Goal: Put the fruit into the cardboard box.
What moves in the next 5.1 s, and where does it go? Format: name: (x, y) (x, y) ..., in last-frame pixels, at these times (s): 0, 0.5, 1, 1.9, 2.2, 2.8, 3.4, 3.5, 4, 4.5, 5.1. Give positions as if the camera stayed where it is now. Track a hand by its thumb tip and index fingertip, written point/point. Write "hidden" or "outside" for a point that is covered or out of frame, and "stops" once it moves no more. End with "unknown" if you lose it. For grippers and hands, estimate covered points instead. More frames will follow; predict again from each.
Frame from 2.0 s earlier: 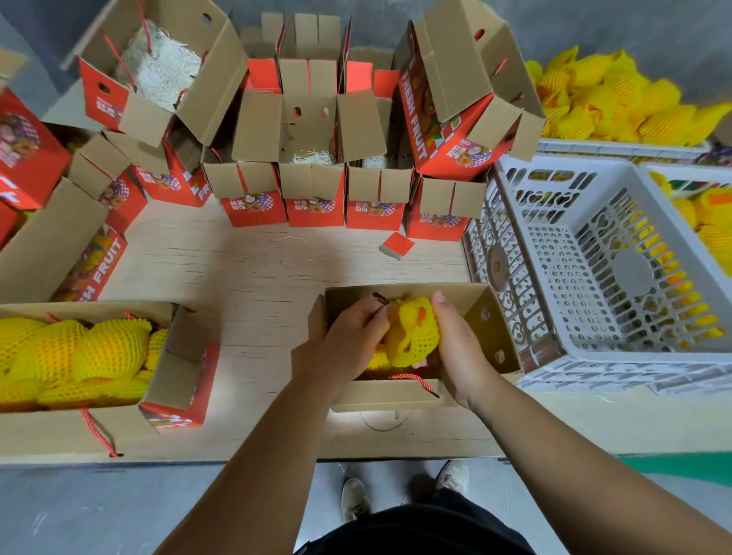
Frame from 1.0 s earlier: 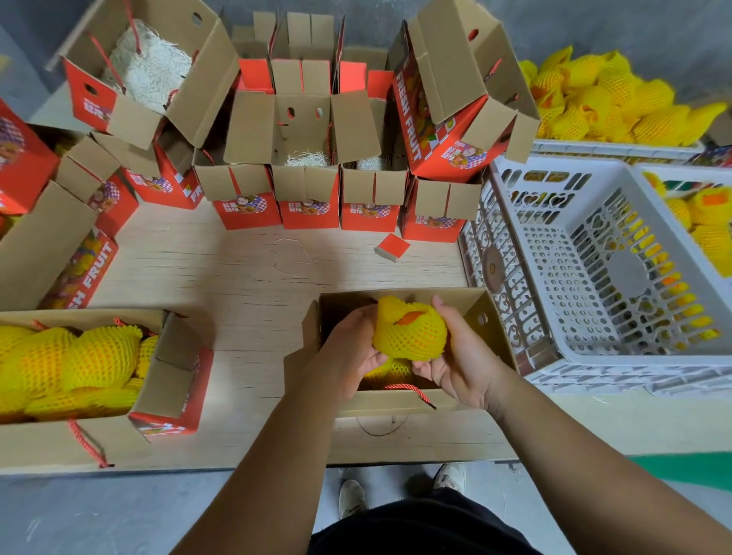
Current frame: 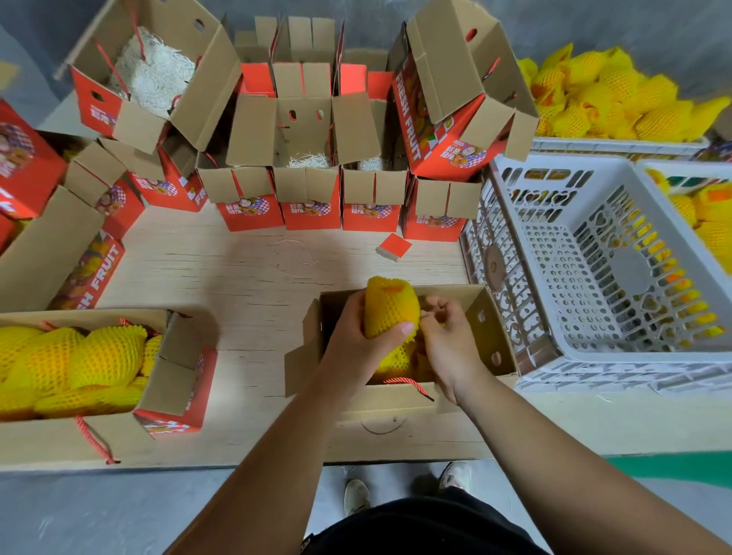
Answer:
fruit in yellow foam net: (391, 309) (405, 313) (432, 302) (359, 358) (360, 360) hidden hidden hidden hidden hidden hidden
left hand: (410, 322)/(388, 290) (392, 342)/(380, 283) (375, 339)/(376, 329) (347, 327)/(345, 335) (359, 323)/(354, 327) (437, 297)/(433, 302) outside outside outside outside outside
right hand: (421, 308)/(418, 301) (413, 300)/(413, 300) (443, 287)/(438, 294) (369, 372)/(360, 367) (376, 370)/(359, 361) (466, 317)/(457, 304) outside outside outside outside outside

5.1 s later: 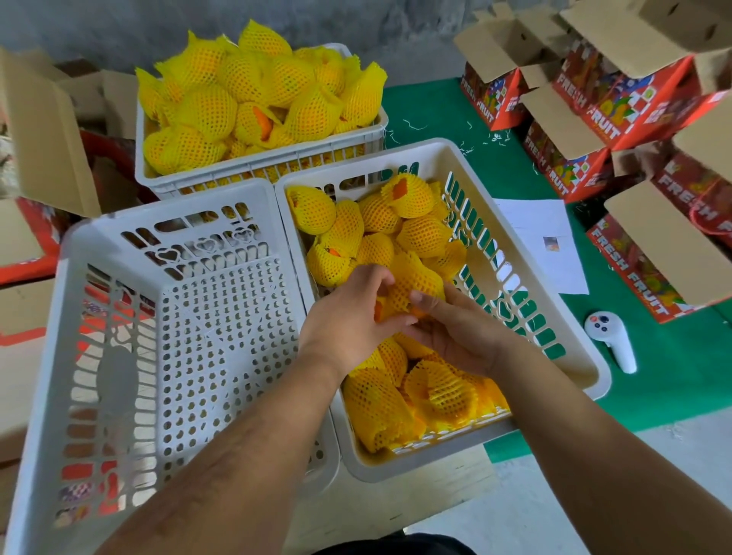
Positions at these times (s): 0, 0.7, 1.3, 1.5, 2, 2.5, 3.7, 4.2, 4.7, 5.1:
fruit in yellow foam net: (409, 287) (394, 284) (389, 281) (393, 293) (375, 298) (282, 337) outside outside outside outside
fruit in yellow foam net: (441, 391) (440, 393) (426, 336) (435, 329) (435, 287) (363, 325) outside outside outside outside
left hand: (414, 316)/(391, 282) (417, 307)/(376, 255) (413, 300)/(371, 249) (416, 313)/(375, 269) (410, 322)/(369, 260) (330, 352)/(299, 303) outside outside outside outside
right hand: (412, 293)/(401, 282) (419, 372)/(426, 322) (427, 313)/(422, 312) (427, 316)/(423, 292) (411, 323)/(418, 307) (360, 306)/(359, 279) outside outside outside outside

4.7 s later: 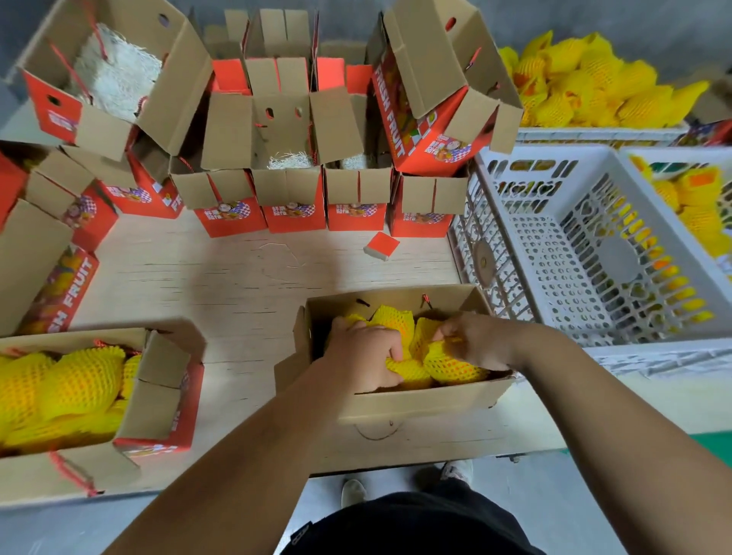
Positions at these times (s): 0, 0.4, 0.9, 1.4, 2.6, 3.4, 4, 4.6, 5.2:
fruit in yellow foam net: (453, 360) (455, 345) (449, 358) hidden hidden hidden hidden hidden hidden
left hand: (404, 374)/(397, 355) (427, 357)/(434, 319) (422, 315)/(425, 320) (399, 322)/(391, 331) (376, 348)/(378, 325) (383, 343)/(379, 330) (405, 350)/(401, 347) outside (728, 246)/(714, 248)
right hand: (445, 347)/(431, 339) (456, 372)/(452, 320) (450, 362)/(446, 360) (446, 352)/(445, 364) (424, 341)/(390, 311) (409, 334)/(406, 310) (408, 358)/(411, 369) outside (721, 314)/(726, 283)

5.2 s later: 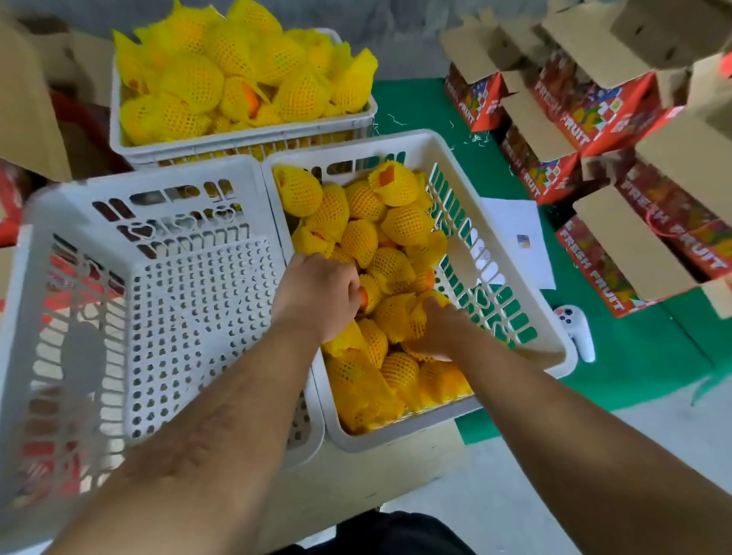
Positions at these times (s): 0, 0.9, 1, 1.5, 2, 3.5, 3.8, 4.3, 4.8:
fruit in yellow foam net: (430, 316) (425, 317) (424, 317) (411, 310) (417, 306) (403, 274) (402, 277) (383, 264) (360, 289)
left hand: (361, 282)/(354, 285) (359, 285)/(351, 291) (359, 287)/(351, 292) (380, 327)/(372, 290) (412, 330)/(401, 281) (415, 297)/(379, 244) (397, 303)/(378, 271) (358, 245)/(376, 255) (375, 284)/(362, 272)
right hand: (407, 348)/(430, 299) (420, 367)/(417, 307) (413, 365)/(419, 303) (392, 327)/(399, 312) (417, 283)/(389, 289) (418, 249)/(380, 266) (399, 292)/(382, 259) (371, 297)/(376, 236) (397, 346)/(393, 290)

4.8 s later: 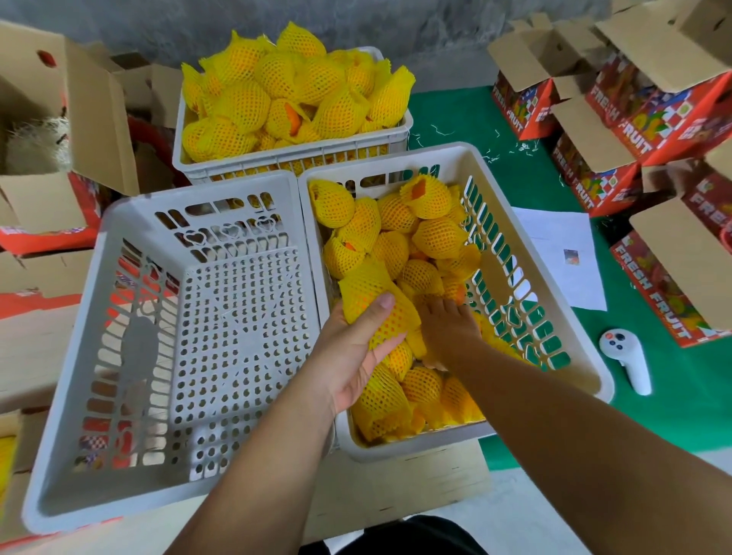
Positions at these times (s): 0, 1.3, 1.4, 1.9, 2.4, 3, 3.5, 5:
open cardboard fruit box: (19, 471) (19, 471) (19, 471) (19, 471) (19, 471) (19, 471) (1, 493) outside
fruit in yellow foam net: (376, 302) (295, 304) (267, 310) outside outside outside outside outside
fruit in yellow foam net: (421, 338) (351, 296) (323, 301) outside outside outside hidden hidden
fruit in yellow foam net: hidden (448, 342) (438, 342) (2, 375) outside outside outside outside
left hand: (390, 298)/(382, 284) (279, 296)/(341, 272) (245, 299)/(315, 275) outside outside outside outside outside
right hand: (421, 360)/(420, 303) (445, 368)/(450, 302) (434, 367)/(439, 306) outside/(14, 330) outside outside outside outside

